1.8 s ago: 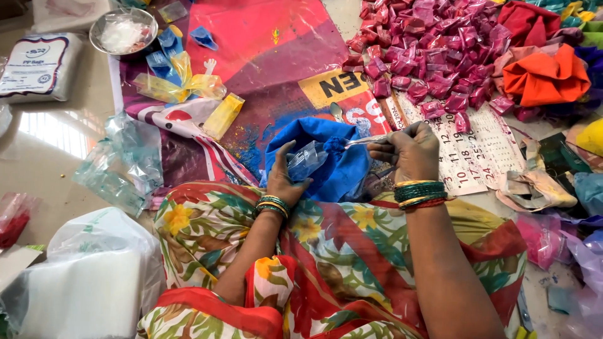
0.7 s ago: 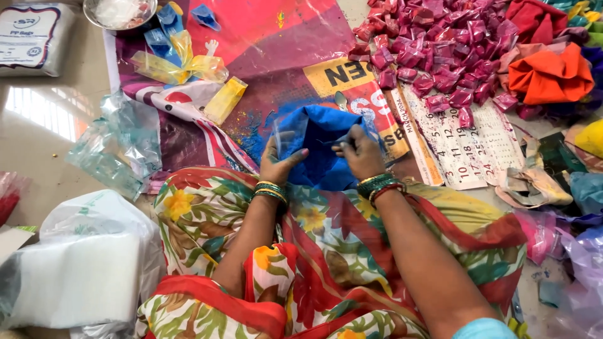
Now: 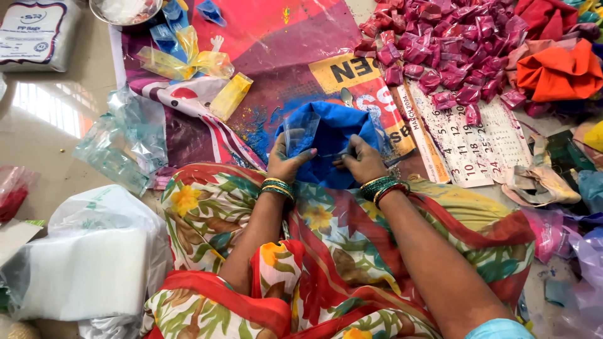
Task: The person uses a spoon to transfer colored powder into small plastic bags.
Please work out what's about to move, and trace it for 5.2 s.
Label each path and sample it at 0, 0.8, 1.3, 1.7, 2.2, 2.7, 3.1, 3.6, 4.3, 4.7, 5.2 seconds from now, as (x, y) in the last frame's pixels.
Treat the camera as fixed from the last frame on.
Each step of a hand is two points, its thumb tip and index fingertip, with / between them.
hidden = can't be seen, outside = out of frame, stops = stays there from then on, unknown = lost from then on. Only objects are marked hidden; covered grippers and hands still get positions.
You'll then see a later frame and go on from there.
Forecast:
metal spoon: (334, 155) (367, 143) (371, 128) (335, 144) (350, 162) stops
small plastic bag of blue powder: (299, 136) (308, 142) (320, 148) (315, 144) (304, 136) (330, 148) (345, 143) (345, 143) (348, 143) (349, 149) (343, 162)
left hand: (314, 152)/(301, 133) (321, 161)/(309, 137) (326, 171)/(314, 138) (327, 168)/(311, 135) (323, 158)/(299, 126) (341, 176)/(320, 129) (325, 165)/(326, 164) (337, 170)/(332, 155) (331, 165)/(335, 154) (336, 176)/(341, 157) (341, 187)/(344, 160)
right hand: (344, 155)/(348, 152) (395, 136)/(398, 133) (409, 118)/(413, 117) (347, 143)/(349, 139) (368, 148)/(373, 148) (340, 159)/(342, 156) (363, 150)/(357, 146) (366, 148)/(361, 143) (368, 148)/(366, 140) (379, 153)/(369, 147) (356, 169)/(346, 162)

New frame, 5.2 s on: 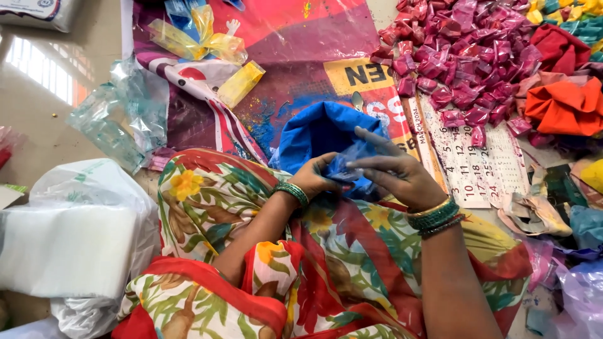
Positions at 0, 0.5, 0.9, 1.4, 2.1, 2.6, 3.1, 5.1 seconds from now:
small plastic bag of blue powder: (350, 163) (344, 150) (352, 156) (358, 171) (296, 3) hidden hidden hidden
left hand: (343, 188)/(349, 161) (342, 175)/(341, 153) (342, 181)/(346, 160) (343, 179)/(339, 143) (170, 125)/(173, 134) (203, 104)/(196, 106) (219, 102)/(213, 96) unknown
right hand: (364, 173)/(355, 164) (392, 132)/(386, 119) (352, 158)/(362, 134) (367, 163)/(365, 158) outside (264, 58)/(255, 52) (393, 169)/(389, 160) (375, 165)/(375, 159)

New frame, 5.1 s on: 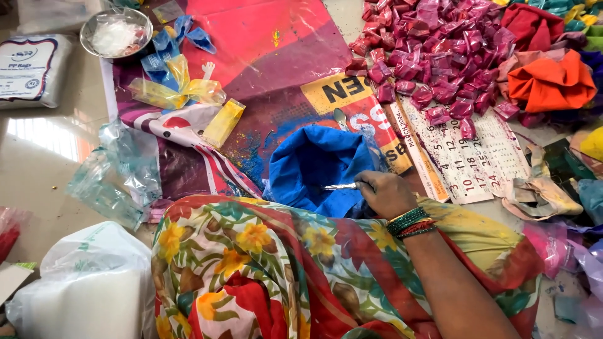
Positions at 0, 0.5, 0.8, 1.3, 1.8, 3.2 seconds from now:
small stack of empty plastic bags: hidden hidden hidden (300, 236) (351, 293) (353, 291)
right hand: (357, 184)/(357, 178) (357, 185)/(356, 179) (354, 174)/(354, 169) (355, 174)/(354, 170) (357, 175)/(357, 170) (367, 172)/(365, 173)

